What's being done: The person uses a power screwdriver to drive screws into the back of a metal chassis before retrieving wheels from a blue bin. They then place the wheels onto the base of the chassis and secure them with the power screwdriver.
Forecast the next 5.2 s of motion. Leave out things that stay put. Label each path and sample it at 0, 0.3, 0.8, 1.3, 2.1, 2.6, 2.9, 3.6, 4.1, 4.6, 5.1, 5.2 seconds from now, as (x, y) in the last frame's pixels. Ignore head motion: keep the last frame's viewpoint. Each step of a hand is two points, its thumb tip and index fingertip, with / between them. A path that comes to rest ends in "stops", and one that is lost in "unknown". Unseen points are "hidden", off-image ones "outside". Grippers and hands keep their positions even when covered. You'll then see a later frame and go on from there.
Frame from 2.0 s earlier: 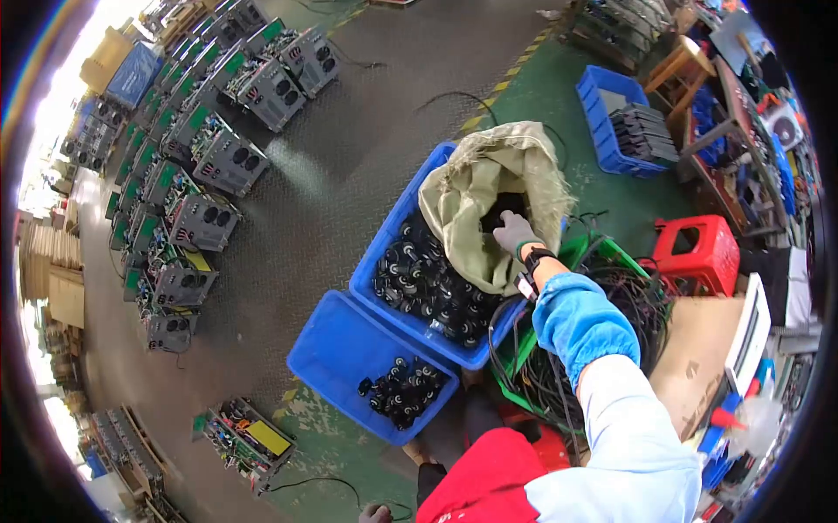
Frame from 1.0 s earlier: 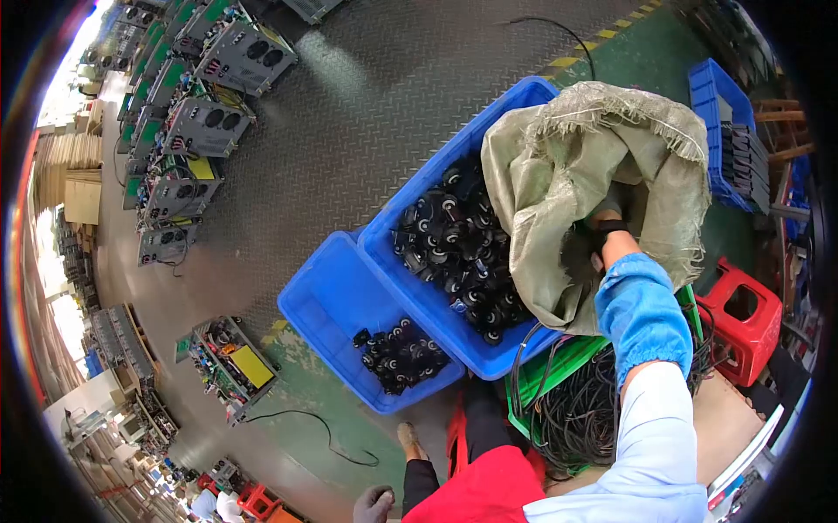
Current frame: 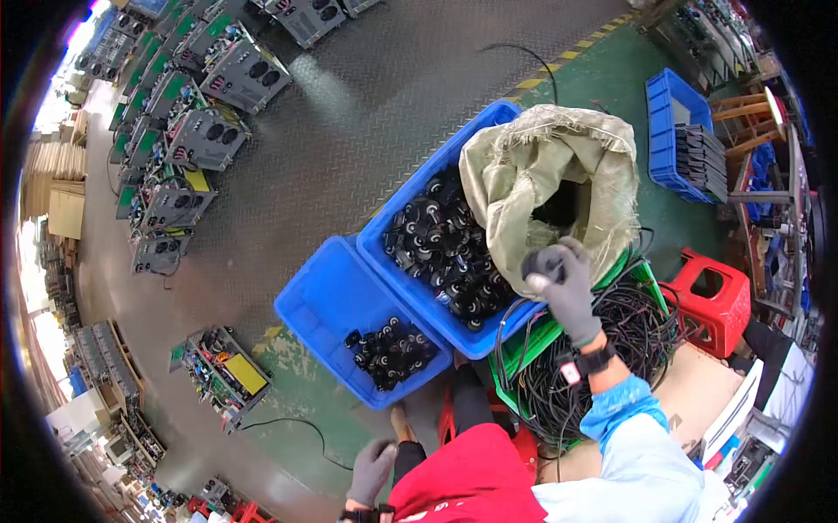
round black plastic cap: (545, 265) (374, 481) outside outside outside outside outside outside stops
left hand: (392, 450)/(394, 444) (357, 497)/(364, 458) outside outside outside outside outside outside stops
right hand: (531, 284)/(549, 256) (373, 498)/(373, 463) outside outside outside outside outside outside stops

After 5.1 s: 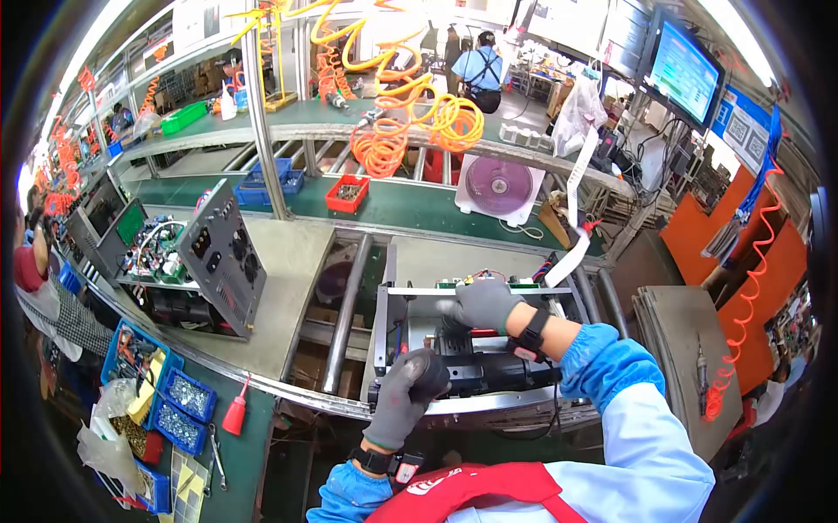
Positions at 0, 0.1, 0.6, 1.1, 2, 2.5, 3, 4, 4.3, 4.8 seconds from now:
round black plastic cap: (429, 375) (428, 375) (419, 360) (489, 356) (540, 316) (536, 312) (536, 312) hidden hidden hidden
left hand: (414, 361)/(431, 359) (411, 364)/(430, 355) (457, 373)/(423, 352) (490, 365)/(483, 347) (454, 358)/(460, 347) (457, 359)/(461, 349) (482, 345)/(475, 331) (477, 324)/(478, 310) (470, 333)/(479, 322) (474, 334)/(479, 318)
right hand: (443, 308)/(464, 300) (447, 321)/(456, 300) (455, 352)/(452, 321) (500, 367)/(501, 332) (525, 305)/(547, 307) (526, 304)/(543, 300) (527, 307)/(546, 299) (532, 315)/(543, 299) (525, 312)/(542, 304) (528, 310)/(541, 306)

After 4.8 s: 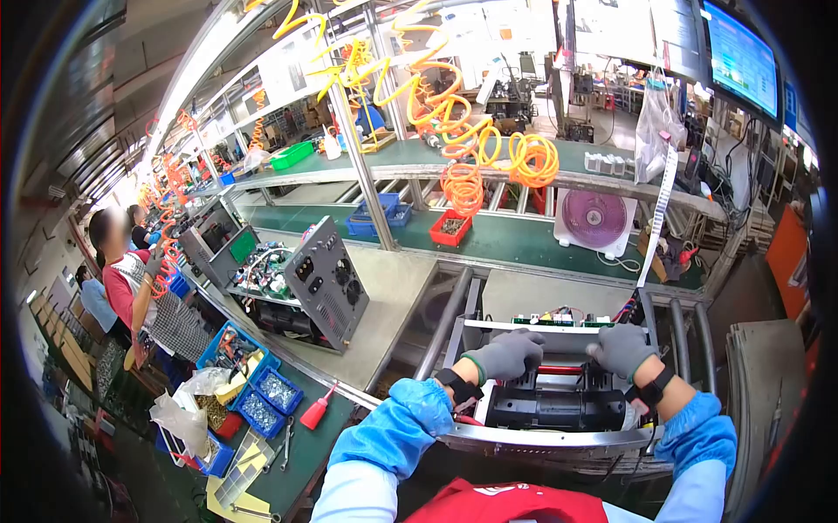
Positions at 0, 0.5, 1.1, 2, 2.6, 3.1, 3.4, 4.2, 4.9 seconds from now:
left hand: (532, 370)/(542, 355) (537, 364)/(543, 343) (547, 362)/(533, 342) (549, 364)/(537, 348) (550, 360)/(540, 350) (547, 361)/(536, 350) (550, 367)/(544, 349) (542, 371)/(537, 359) (547, 364)/(538, 349)
right hand: (591, 351)/(608, 347) (587, 360)/(604, 345) (596, 381)/(585, 353) (593, 376)/(591, 349) (586, 365)/(596, 352) (586, 367)/(595, 352) (587, 358)/(600, 349) stops

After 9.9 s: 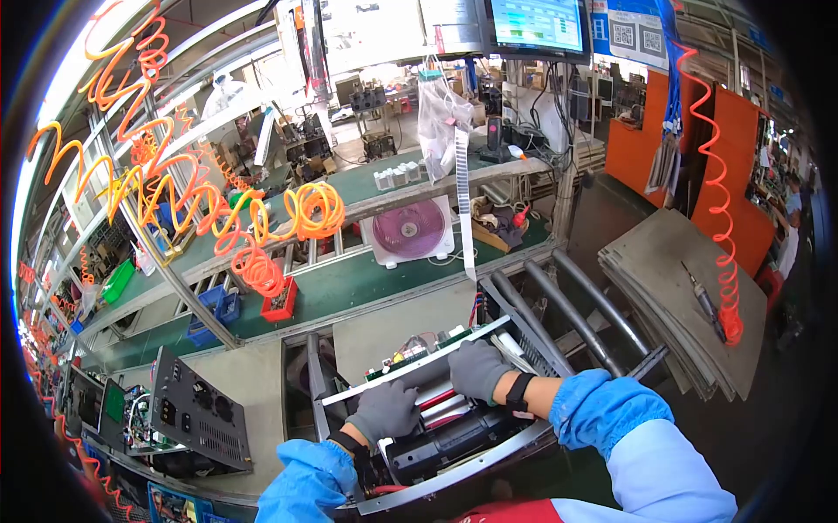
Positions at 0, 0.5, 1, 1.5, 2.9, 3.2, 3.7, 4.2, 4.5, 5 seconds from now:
left hand: (418, 410)/(410, 397) (414, 406)/(406, 396) (353, 479)/(334, 464) (371, 501)/(347, 487) unknown
right hand: (456, 374)/(464, 365) (453, 372)/(461, 364) (390, 437)/(381, 422) (371, 415)/(375, 404) outside unknown

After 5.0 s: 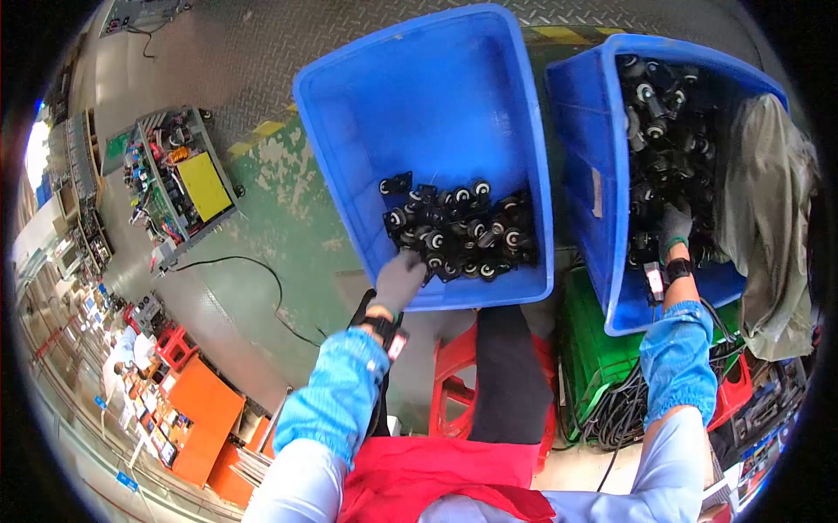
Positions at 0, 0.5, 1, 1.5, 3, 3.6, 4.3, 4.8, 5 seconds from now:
handful of black and grey caster wheels: hidden hidden (679, 226) (595, 332) (452, 345) (446, 339) (444, 335) (525, 386) (559, 437)
handful of black caster wheels: (409, 230) (418, 205) (413, 198) (416, 198) (368, 270) (436, 193) (433, 202) (368, 387) (378, 450)
left hand: (421, 266)/(415, 258) (412, 220)/(420, 192) (405, 212)/(411, 189) (406, 208)/(414, 188) (375, 245)/(380, 215) (433, 226)/(431, 210) (418, 232)/(420, 220) (366, 385)/(363, 360) (375, 445)/(379, 423)
right hand: (663, 201)/(670, 193) (659, 213)/(660, 202) (674, 228)/(675, 223) (592, 341)/(610, 318) (453, 356)/(456, 343) (446, 360)/(448, 345) (441, 356)/(440, 341) (520, 402)/(526, 390) (549, 451)/(556, 440)

